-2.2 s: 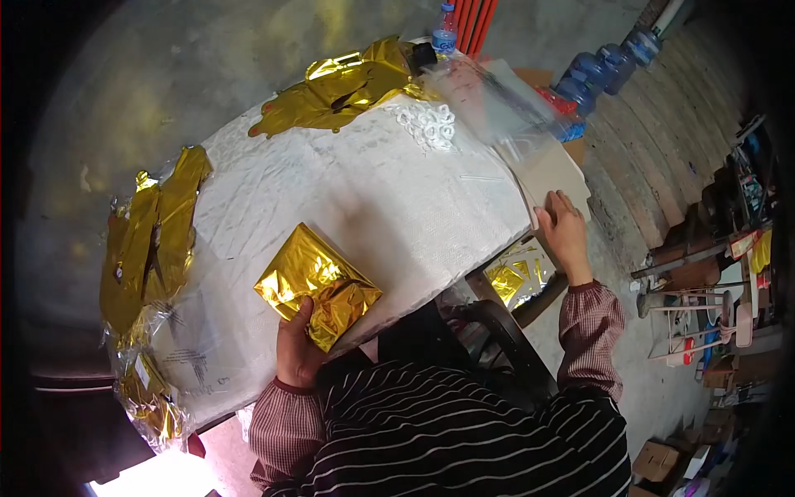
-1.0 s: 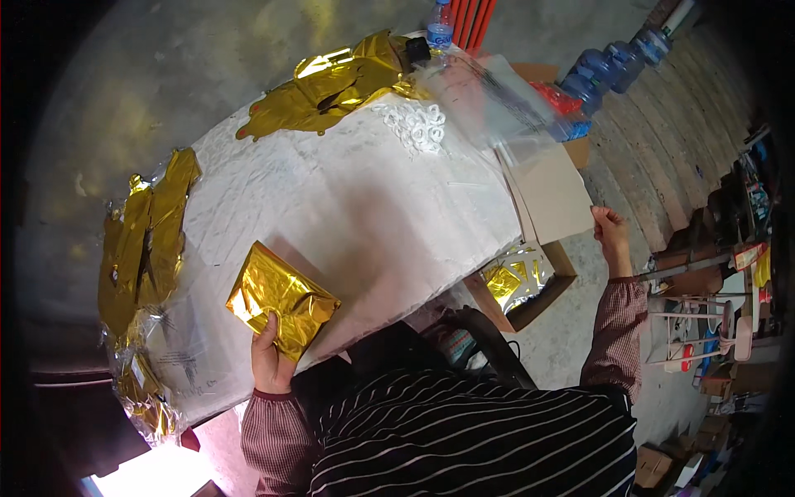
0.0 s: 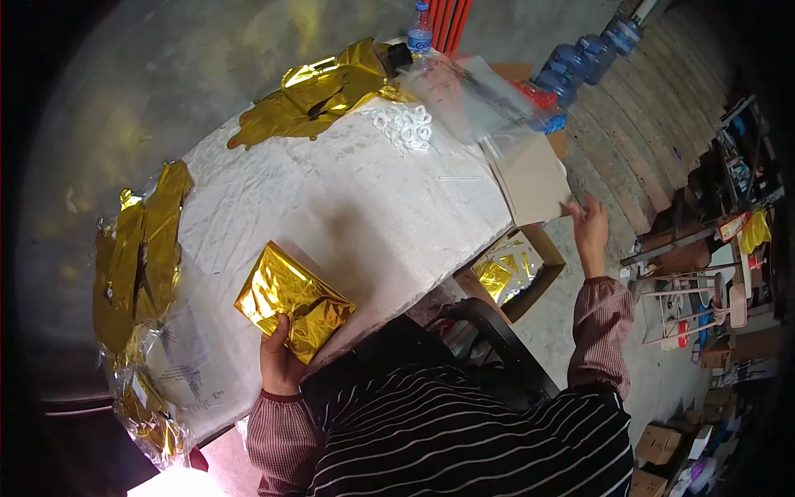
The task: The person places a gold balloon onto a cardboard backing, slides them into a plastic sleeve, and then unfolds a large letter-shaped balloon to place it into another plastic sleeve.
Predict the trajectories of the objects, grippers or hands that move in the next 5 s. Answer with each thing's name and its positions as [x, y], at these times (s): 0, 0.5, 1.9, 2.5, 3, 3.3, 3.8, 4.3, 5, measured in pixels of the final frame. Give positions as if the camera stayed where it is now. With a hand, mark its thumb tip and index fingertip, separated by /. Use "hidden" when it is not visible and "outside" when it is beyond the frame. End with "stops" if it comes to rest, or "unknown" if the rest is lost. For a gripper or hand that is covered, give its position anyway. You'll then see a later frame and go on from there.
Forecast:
folded gold foil balloon: [293, 301] [295, 304] hidden [299, 305] [279, 321] [270, 318] [256, 318] [244, 318] [256, 283]
cardboard backing card: [532, 178] [533, 174] [536, 173] [544, 200] [263, 267] stops
small white ribbon coil: hidden hidden hidden hidden hidden hidden [448, 153] [301, 234] [294, 252]
right hand: [567, 206]/[575, 206] [518, 215]/[535, 188] [566, 162]/[568, 162] [574, 191]/[576, 198] [407, 171]/[415, 176] [441, 147]/[444, 146] [446, 157]/[452, 152] [318, 237]/[321, 228] [327, 266]/[319, 247]

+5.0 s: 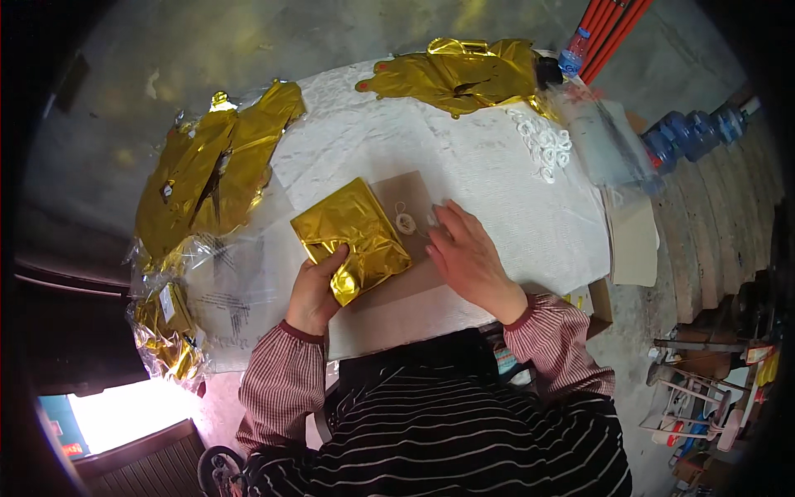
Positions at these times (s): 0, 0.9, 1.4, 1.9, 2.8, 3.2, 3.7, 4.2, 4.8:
folded gold foil balloon: [352, 240] [355, 243] [403, 245] [424, 263] [422, 264] [420, 264] [417, 267] stops
left hand: [342, 246]/[350, 234] [342, 250]/[350, 238] [394, 241]/[404, 236] [419, 264]/[425, 256] [417, 264]/[422, 259] [416, 265]/[423, 261] [381, 269]/[380, 256] [420, 308]/[402, 235] [421, 308]/[404, 231]
right hand: [435, 250]/[434, 229] [413, 233]/[401, 219] [451, 292]/[449, 268] [480, 306]/[477, 281] unknown

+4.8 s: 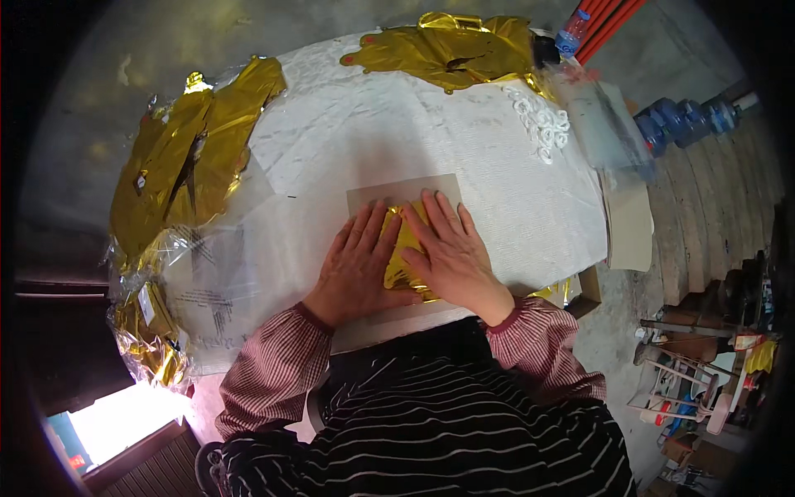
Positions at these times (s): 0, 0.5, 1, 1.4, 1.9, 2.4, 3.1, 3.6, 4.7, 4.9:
folded gold foil balloon: [405, 253] [407, 253] [407, 254] [407, 255] [412, 303] [436, 331] [414, 344] [432, 334] [465, 196] [488, 192]
cardboard backing card: [406, 245] [406, 245] [406, 245] [408, 248] [410, 294] [434, 320] [408, 328] [417, 325] [462, 194] [485, 196]
left hand: [416, 296]/[395, 215] [378, 302]/[360, 247] [377, 311]/[353, 272] [402, 293]/[405, 289] [398, 357]/[411, 353] [401, 381]/[417, 371] [353, 334]/[378, 313] [389, 346]/[394, 316] [343, 347]/[339, 321] [255, 312]/[233, 284]

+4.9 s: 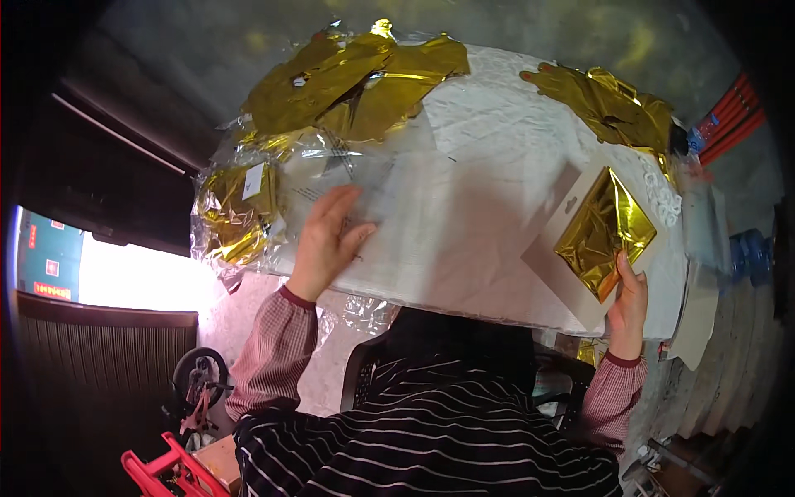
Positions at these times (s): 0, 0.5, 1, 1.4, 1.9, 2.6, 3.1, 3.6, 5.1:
folded gold foil balloon: [606, 232] [601, 235] [606, 234] [662, 273] [631, 327] [601, 335] [592, 349] [592, 316] [640, 324]
cardboard backing card: [600, 236] [597, 237] [601, 238] [655, 275] [623, 333] [596, 342] [589, 356] [586, 326] [633, 332]
clear plastic sleeve: [342, 211] [341, 203] [362, 160] [511, 262] [489, 242] [499, 248] [500, 252] [496, 279] [517, 210]
left hand: [374, 235]/[368, 199] [393, 214]/[393, 184] [332, 164]/[329, 150] [494, 312]/[515, 268] [490, 293]/[512, 279] [499, 322]/[513, 304] [489, 325]/[508, 313] [492, 353]/[514, 343] [564, 149]/[556, 146]
right hand: [621, 253]/[619, 240] [617, 256]/[617, 245] [621, 258]/[619, 243] [664, 295]/[660, 280] [648, 340]/[650, 324] [627, 334]/[621, 325] [616, 346]/[608, 332] [611, 327]/[609, 319] [658, 332]/[657, 311]

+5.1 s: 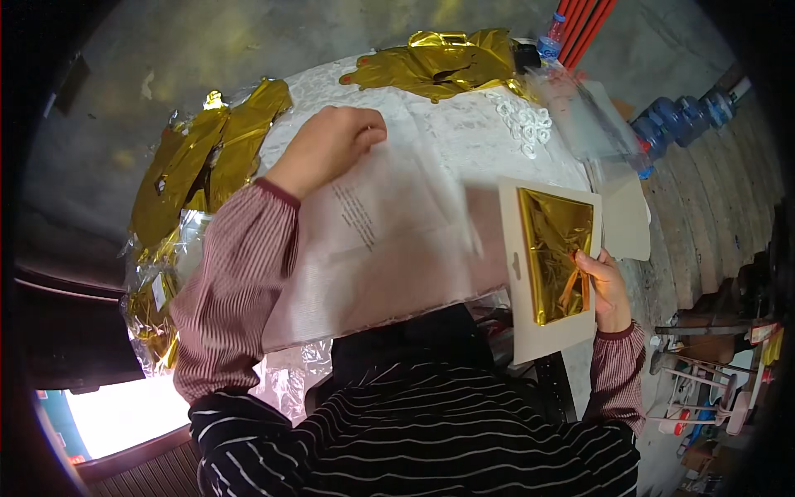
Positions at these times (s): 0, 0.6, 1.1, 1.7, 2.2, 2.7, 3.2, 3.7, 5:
folded gold foil balloon: [555, 255] [552, 256] [532, 276] [519, 287] [516, 303] [503, 280] [534, 294] [543, 283] [524, 306]
cardboard backing card: [550, 266] [548, 266] [530, 286] [517, 298] [515, 312] [502, 292] [530, 307] [537, 296] [523, 317]
clear plastic sleeve: [369, 214] [378, 247] [374, 267] [362, 257] [370, 254] [383, 274] [377, 259] [350, 217] [398, 265]
left hand: [379, 136]/[374, 137] [395, 209]/[394, 204] [424, 326]/[425, 287] [410, 316]/[412, 293] [402, 326]/[414, 307] [417, 354]/[433, 336] [401, 326]/[411, 312] [309, 189]/[289, 174] [428, 338]/[442, 323]
right hand: [578, 253]/[569, 233] [575, 257]/[567, 239] [559, 269]/[551, 255] [547, 276]/[538, 267] [541, 288]/[532, 278] [529, 277]/[522, 270] [561, 285]/[553, 270] [568, 273]/[558, 260] [546, 297]/[538, 291]

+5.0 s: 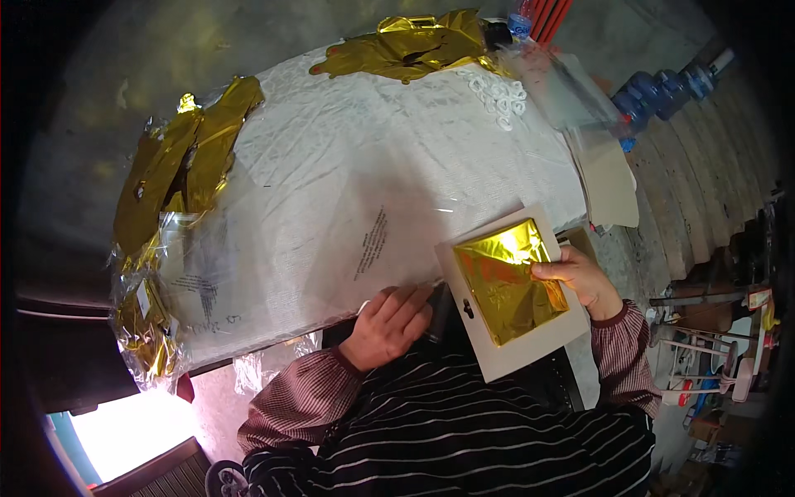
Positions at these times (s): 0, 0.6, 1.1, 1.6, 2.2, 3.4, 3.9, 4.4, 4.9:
folded gold foil balloon: [512, 280] [525, 267] [533, 260] [547, 248] [535, 190] [478, 221] [483, 228] [485, 209] [467, 231]
cardboard backing card: [512, 291] [521, 280] [529, 272] [541, 259] [529, 199] [475, 227] [481, 234] [484, 215] [467, 238]
clear plastic sleeve: [376, 246] [367, 241] [316, 205] [319, 216] [358, 272] [355, 264] [349, 263] [349, 264] [345, 255]
left hand: [414, 319]/[427, 303] [403, 312]/[414, 294] [279, 117]/[277, 115] [315, 119]/[322, 129] [412, 213]/[411, 233] [376, 202]/[386, 196] [376, 194]/[382, 189] [380, 194]/[385, 188] [380, 182]/[381, 189]
right hand: [534, 268]/[525, 264] [551, 255]/[544, 244] [558, 249]/[548, 235] [571, 235]/[560, 221] [567, 193]/[557, 178] [504, 218]/[495, 215] [512, 223]/[503, 220] [511, 217]/[503, 216] [495, 228]/[486, 229]

